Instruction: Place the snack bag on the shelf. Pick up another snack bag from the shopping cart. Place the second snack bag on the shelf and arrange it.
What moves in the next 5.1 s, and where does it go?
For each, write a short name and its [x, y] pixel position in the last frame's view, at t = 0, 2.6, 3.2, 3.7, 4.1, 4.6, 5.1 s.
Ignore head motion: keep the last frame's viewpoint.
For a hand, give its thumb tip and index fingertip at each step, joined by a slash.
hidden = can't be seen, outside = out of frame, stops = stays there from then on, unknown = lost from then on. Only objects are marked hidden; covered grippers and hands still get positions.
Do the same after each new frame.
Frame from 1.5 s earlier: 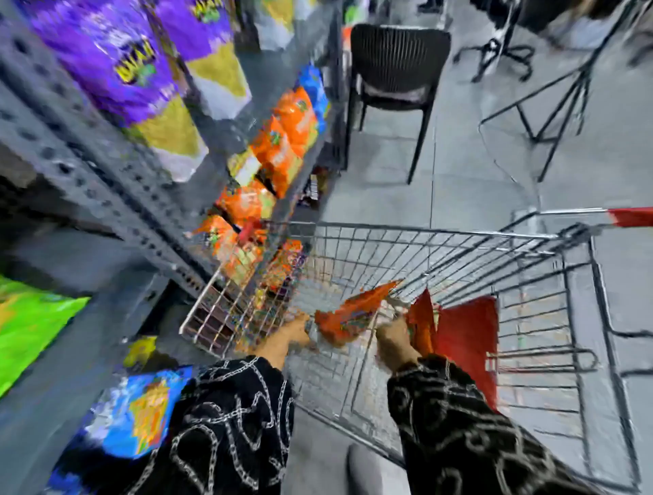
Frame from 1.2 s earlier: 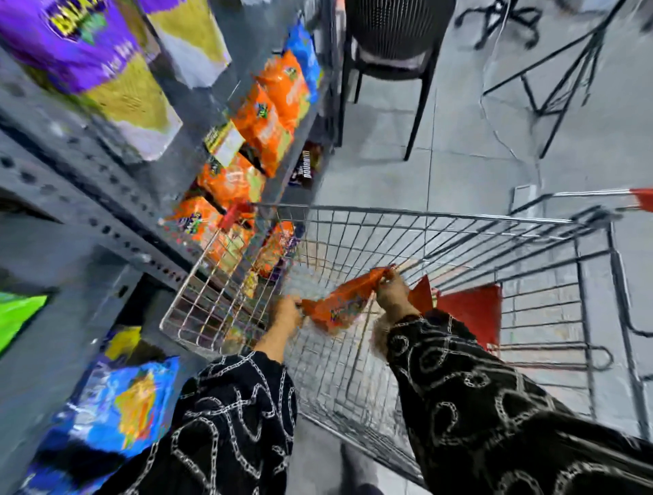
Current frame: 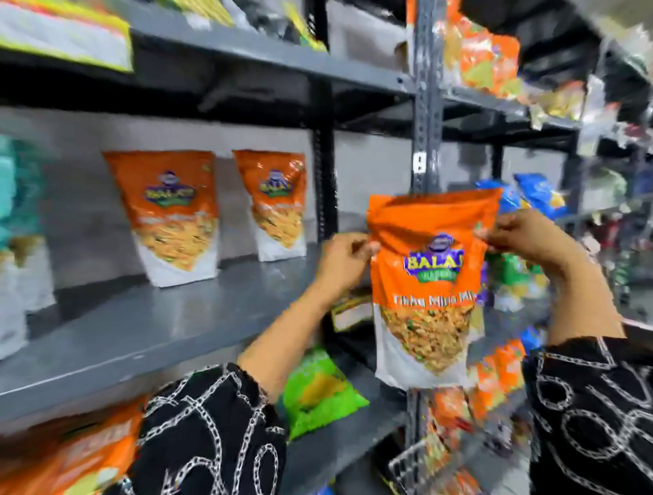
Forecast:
orange Balaji Tikha Mitha Mix bag: [428, 289] hidden hidden hidden hidden [180, 219] [180, 219]
orange Balaji Tikha Mitha Mix bag: outside outside outside outside [568, 379] [414, 223] [302, 197]
left hand: [375, 248]/[372, 263] outside outside outside [531, 410]/[523, 366] [418, 264]/[387, 226] [313, 225]/[276, 198]

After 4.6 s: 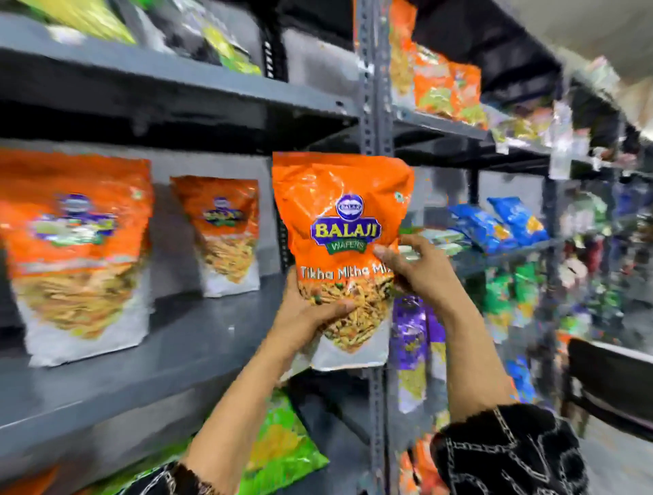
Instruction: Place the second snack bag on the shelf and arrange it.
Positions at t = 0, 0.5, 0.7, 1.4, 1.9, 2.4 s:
orange Balaji Tikha Mitha Mix bag: [78, 255] [78, 255] [78, 255] [83, 257] [99, 254] [97, 253]
orange Balaji Tikha Mitha Mix bag: [343, 261] [235, 230] [238, 238] stops
left hand: [353, 309]/[324, 263] [248, 261]/[210, 231] [248, 266]/[211, 237] [67, 331]/[27, 313] [93, 349]/[62, 326] [222, 290]/[208, 285]
right hand: [374, 252]/[379, 256] [245, 235]/[261, 241] [250, 244]/[264, 251] [91, 340]/[136, 299] [105, 334]/[147, 297] [245, 284]/[280, 277]

